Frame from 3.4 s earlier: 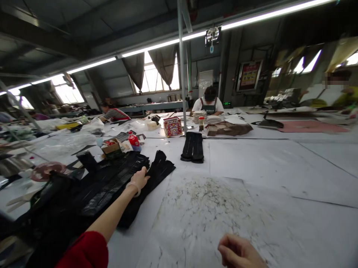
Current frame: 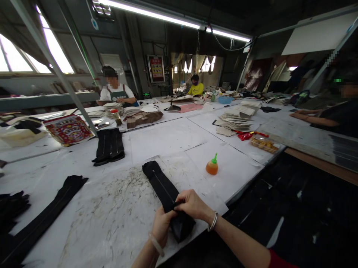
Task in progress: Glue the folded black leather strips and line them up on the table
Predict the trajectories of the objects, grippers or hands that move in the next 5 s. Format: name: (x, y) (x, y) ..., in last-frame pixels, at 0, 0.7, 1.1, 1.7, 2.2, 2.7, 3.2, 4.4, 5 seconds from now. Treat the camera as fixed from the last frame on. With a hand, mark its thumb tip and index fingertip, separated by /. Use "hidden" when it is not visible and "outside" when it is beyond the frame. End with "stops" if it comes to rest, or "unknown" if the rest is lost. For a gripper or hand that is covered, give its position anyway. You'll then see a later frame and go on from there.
bundle of black leather zipper strips: (165, 193) (165, 192) (165, 192) (165, 192) (163, 194) (162, 199) stops
orange glue bottle with green nozzle: (212, 167) (212, 167) (212, 167) (218, 163) (224, 159) (208, 173) (194, 172) (183, 166) (190, 167)
left hand: (179, 212)/(177, 204) (177, 207)/(174, 209) (173, 213)/(178, 190) (176, 212)/(176, 201) (171, 206)/(172, 199) (164, 206)/(169, 200) (163, 206)/(169, 198) (161, 207)/(168, 201) (157, 200)/(161, 195)
right hand: (176, 207)/(175, 209) (172, 207)/(176, 199) (173, 211)/(176, 200) unknown

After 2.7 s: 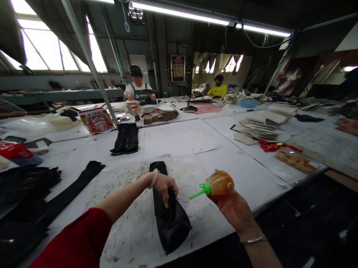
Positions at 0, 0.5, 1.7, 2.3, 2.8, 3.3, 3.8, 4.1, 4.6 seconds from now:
bundle of black leather zipper strips: (166, 201) (166, 200) (164, 201) (163, 200) (162, 197) (164, 191) (166, 186) (167, 184) (166, 182)
orange glue bottle with green nozzle: (219, 184) (203, 180) (192, 171) (200, 173) (206, 176) (214, 176) (220, 175) (222, 174) (227, 177)
left hand: (167, 209)/(173, 203) (166, 209)/(174, 201) (164, 210)/(171, 204) (160, 201)/(166, 197) (158, 197)/(162, 194) (159, 193)/(162, 187) (162, 191)/(165, 183) (164, 187)/(168, 181) (167, 183)/(170, 177)
right hand: (228, 180)/(219, 172) (200, 188)/(202, 164) (194, 181)/(186, 158) (206, 180)/(196, 158) (212, 180)/(202, 161) (219, 179)/(210, 163) (224, 177)/(218, 163) (227, 174)/(222, 162) (231, 178)/(227, 164)

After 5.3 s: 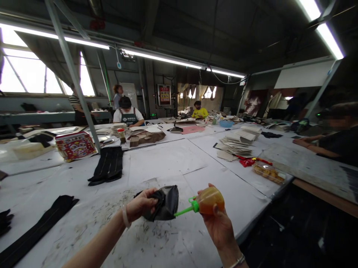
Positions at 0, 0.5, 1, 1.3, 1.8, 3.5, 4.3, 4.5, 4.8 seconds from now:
bundle of black leather zipper strips: (152, 205) (157, 213) (159, 212) (159, 213) (160, 215) (150, 221) (159, 223) stops
orange glue bottle with green nozzle: (210, 201) (219, 190) (219, 189) (217, 191) (213, 193) hidden (210, 204) stops
left hand: (159, 201)/(158, 198) (162, 191)/(160, 189) (164, 191)/(159, 190) (165, 191)/(160, 189) (167, 189)/(162, 189) (151, 216)/(152, 219) (161, 233)/(162, 234) (159, 234)/(161, 234) (166, 242)/(164, 236)
right hand: (215, 202)/(210, 186) (225, 189)/(222, 180) (222, 189)/(224, 180) (219, 190)/(225, 179) (214, 195)/(222, 180) unknown

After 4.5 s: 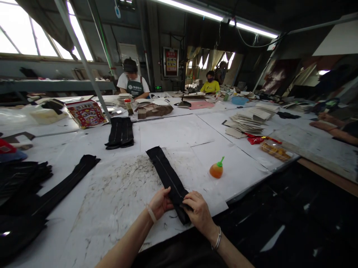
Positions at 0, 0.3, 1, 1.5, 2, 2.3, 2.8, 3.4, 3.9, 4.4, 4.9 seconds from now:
bundle of black leather zipper strips: (170, 180) (170, 181) (172, 176) (170, 180) (170, 183) (170, 185) (167, 185) (166, 188) (167, 189) (164, 192) (161, 192)
orange glue bottle with green nozzle: (216, 170) (216, 170) (216, 170) (216, 170) (216, 170) (216, 170) (216, 170) (215, 170) (212, 172) (218, 177) (195, 178)
left hand: (171, 188)/(173, 188) (177, 193)/(175, 189) (184, 191)/(182, 187) (179, 195)/(177, 191) (177, 202)/(178, 195) (178, 203)/(173, 203) (177, 208)/(182, 190) (174, 208)/(176, 196) (173, 207)/(176, 196) (168, 205)/(172, 199) (163, 203)/(169, 199)
right hand: (184, 205)/(181, 206) (186, 196)/(188, 203) (192, 195)/(200, 189) (185, 205)/(176, 200) (178, 195)/(181, 189) (175, 200)/(178, 192) (174, 196)/(179, 197) (213, 175)/(218, 169) (210, 176)/(214, 169) (226, 170)/(219, 167) (198, 180)/(197, 164)

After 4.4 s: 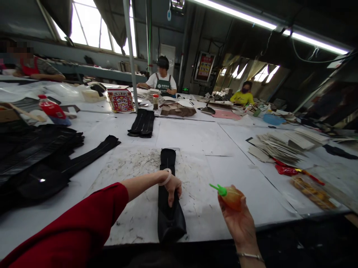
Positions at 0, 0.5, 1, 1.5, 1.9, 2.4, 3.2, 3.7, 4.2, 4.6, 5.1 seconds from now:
bundle of black leather zipper strips: (168, 192) (165, 191) (165, 191) (164, 191) (165, 191) (165, 190) (168, 186) (175, 182) (177, 179) (176, 178) (177, 175)
orange glue bottle with green nozzle: (232, 198) (206, 191) (200, 186) (198, 179) (201, 181) (208, 185) (219, 192) (237, 190) (242, 190) (246, 195) (249, 197)
left hand: (170, 207)/(174, 203) (165, 204)/(171, 201) (165, 204)/(170, 200) (164, 204)/(170, 201) (164, 203)/(170, 199) (163, 198)/(169, 193) (167, 189)/(172, 184) (177, 183)/(177, 179) (182, 180)/(183, 177) (183, 178)/(183, 176) (186, 174)/(185, 172)
right hand: (243, 194)/(234, 187) (208, 194)/(210, 175) (200, 191)/(201, 171) (200, 183)/(197, 166) (206, 185)/(200, 167) (214, 189)/(207, 170) (228, 195)/(219, 177) (246, 190)/(239, 177) (251, 192)/(245, 178) (255, 196)/(250, 180) (258, 201)/(252, 184)

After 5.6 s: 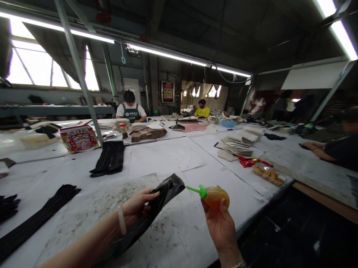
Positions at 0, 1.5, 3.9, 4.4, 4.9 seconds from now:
bundle of black leather zipper strips: (143, 217) (147, 221) (155, 223) (162, 209) (140, 164)
orange glue bottle with green nozzle: (216, 197) (205, 200) (202, 204) (202, 204) hidden
left hand: (161, 193)/(157, 194) (163, 189)/(157, 193) (154, 221)/(157, 216) (140, 216)/(150, 216) (75, 242)/(81, 220)
right hand: (223, 196)/(219, 187) (205, 203)/(212, 189) (152, 234)/(160, 214) (159, 219)/(162, 207) (134, 162)/(140, 156)

